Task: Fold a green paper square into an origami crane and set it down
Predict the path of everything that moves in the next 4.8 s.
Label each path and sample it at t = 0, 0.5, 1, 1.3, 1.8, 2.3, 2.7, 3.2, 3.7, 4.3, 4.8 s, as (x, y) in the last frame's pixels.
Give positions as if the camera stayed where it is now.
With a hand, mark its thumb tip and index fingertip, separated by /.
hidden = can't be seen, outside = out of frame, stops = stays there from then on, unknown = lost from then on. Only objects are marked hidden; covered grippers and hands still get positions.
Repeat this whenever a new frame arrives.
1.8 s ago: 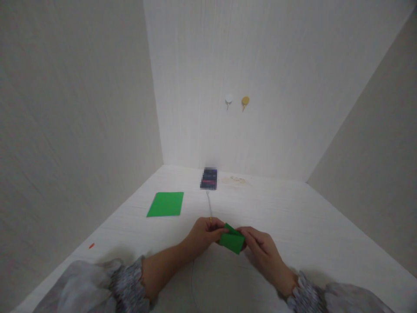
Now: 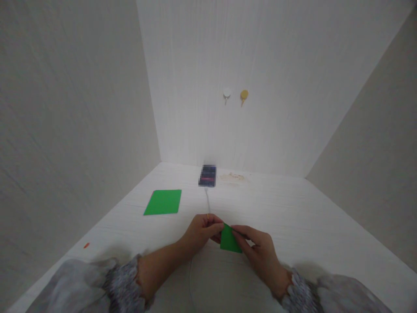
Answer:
right hand: (235, 234)/(228, 231) (236, 239)/(227, 235) (237, 241)/(227, 235) (237, 242)/(227, 237) (236, 245)/(226, 240) (236, 244)/(227, 240) (236, 245)/(226, 240) (237, 242)/(228, 238) (237, 242)/(228, 239) (235, 244)/(227, 237) (233, 233)/(230, 227)

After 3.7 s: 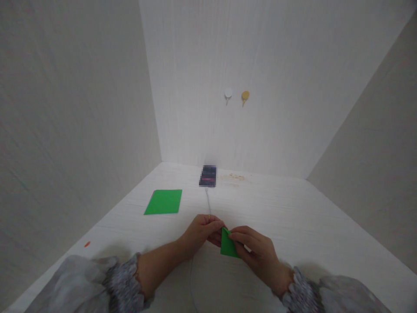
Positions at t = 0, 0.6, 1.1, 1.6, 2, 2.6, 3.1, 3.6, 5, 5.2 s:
folded green origami paper: (229, 244) (229, 244) (229, 235) (230, 236) (230, 238) (230, 237) (229, 240) (230, 240) (230, 234) (230, 233)
left hand: (226, 223)/(225, 231) (228, 228)/(225, 231) (226, 224)/(223, 226) (228, 231)/(225, 227) (228, 231)/(226, 228) (226, 227)/(224, 227) (228, 231)/(226, 231) (228, 231)/(226, 231) (225, 226)/(224, 226) (225, 226)/(224, 226)
right hand: (237, 243)/(227, 239) (235, 245)/(227, 238) (233, 233)/(230, 227) (231, 230)/(229, 233) (232, 230)/(229, 234) (233, 230)/(228, 232) (231, 230)/(229, 236) (232, 231)/(231, 238) (236, 227)/(234, 233) (238, 225)/(234, 233)

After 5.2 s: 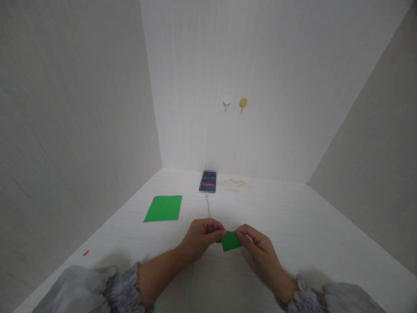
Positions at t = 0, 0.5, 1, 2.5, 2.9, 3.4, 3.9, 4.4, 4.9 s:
folded green origami paper: (231, 241) (232, 245) (236, 240) (232, 252) (231, 247) (232, 242) (234, 244) (233, 248) (230, 236)
left hand: (225, 233)/(225, 233) (229, 236)/(226, 235) (221, 222)/(222, 227) (231, 239)/(229, 242) (227, 236)/(225, 238) (228, 232)/(227, 234) (227, 230)/(226, 230) (230, 245)/(228, 234) (227, 237)/(221, 230)
right hand: (238, 232)/(235, 241) (234, 236)/(232, 244) (238, 234)/(237, 243) (231, 238)/(232, 245) (237, 236)/(236, 243) (235, 232)/(235, 239) (236, 233)/(237, 241) (236, 235)/(233, 241) (235, 252)/(232, 246)

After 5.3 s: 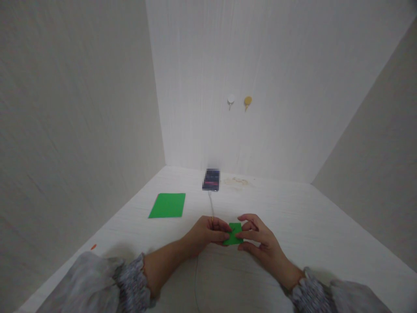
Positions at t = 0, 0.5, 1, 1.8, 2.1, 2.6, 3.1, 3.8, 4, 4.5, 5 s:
left hand: (231, 237)/(231, 231) (230, 247)/(234, 233) (230, 243)/(234, 230) (231, 247)/(238, 234) (233, 245)/(231, 233) (233, 246)/(231, 235) (233, 238)/(231, 232) (235, 245)/(234, 247) (235, 246)/(234, 246) (234, 246)/(234, 246) (238, 244)/(236, 249)
right hand: (240, 246)/(236, 238) (242, 245)/(236, 245) (243, 240)/(239, 240) (240, 233)/(243, 241) (238, 233)/(243, 241) (239, 233)/(244, 241) (240, 232)/(245, 241) (241, 231)/(245, 240) (242, 230)/(245, 240) (241, 231)/(245, 240) (239, 232)/(243, 241)

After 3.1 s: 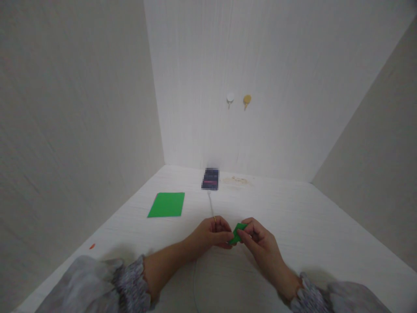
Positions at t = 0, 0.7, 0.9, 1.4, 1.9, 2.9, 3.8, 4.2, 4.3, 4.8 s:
left hand: (233, 237)/(231, 232) (235, 244)/(234, 246) (235, 245)/(234, 245) (234, 246)/(234, 245) (238, 243)/(236, 248) (235, 237)/(231, 242) (235, 240)/(232, 244) (234, 240)/(233, 244) (234, 239)/(232, 243) (236, 242)/(234, 246)
right hand: (240, 231)/(245, 240) (241, 230)/(246, 239) (242, 230)/(245, 239) (241, 230)/(245, 239) (239, 232)/(244, 240) (236, 231)/(238, 240) (239, 229)/(240, 242) (241, 227)/(238, 239) (243, 224)/(238, 237) (233, 236)/(232, 243)

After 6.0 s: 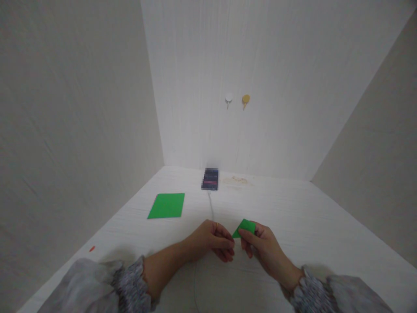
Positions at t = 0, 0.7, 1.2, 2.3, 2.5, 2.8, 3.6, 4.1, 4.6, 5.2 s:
folded green origami paper: (246, 228) (251, 222) (244, 229) (240, 234) (241, 235) (238, 232) (241, 249) (242, 246) (241, 241) (241, 240)
left hand: (236, 246)/(234, 246) (230, 231)/(229, 235) (237, 238)/(233, 242) (236, 242)/(232, 249) (236, 244)/(233, 251) (232, 242)/(231, 247) (235, 255)/(232, 258) (236, 245)/(232, 251) (232, 241)/(229, 246) (234, 237)/(230, 243)
right hand: (239, 229)/(242, 239) (244, 223)/(246, 233) (238, 229)/(239, 239) (232, 241)/(233, 248) (233, 243)/(234, 250) (237, 241)/(238, 247) (232, 241)/(236, 249) (238, 235)/(241, 242) (245, 223)/(245, 232) (238, 232)/(241, 241)

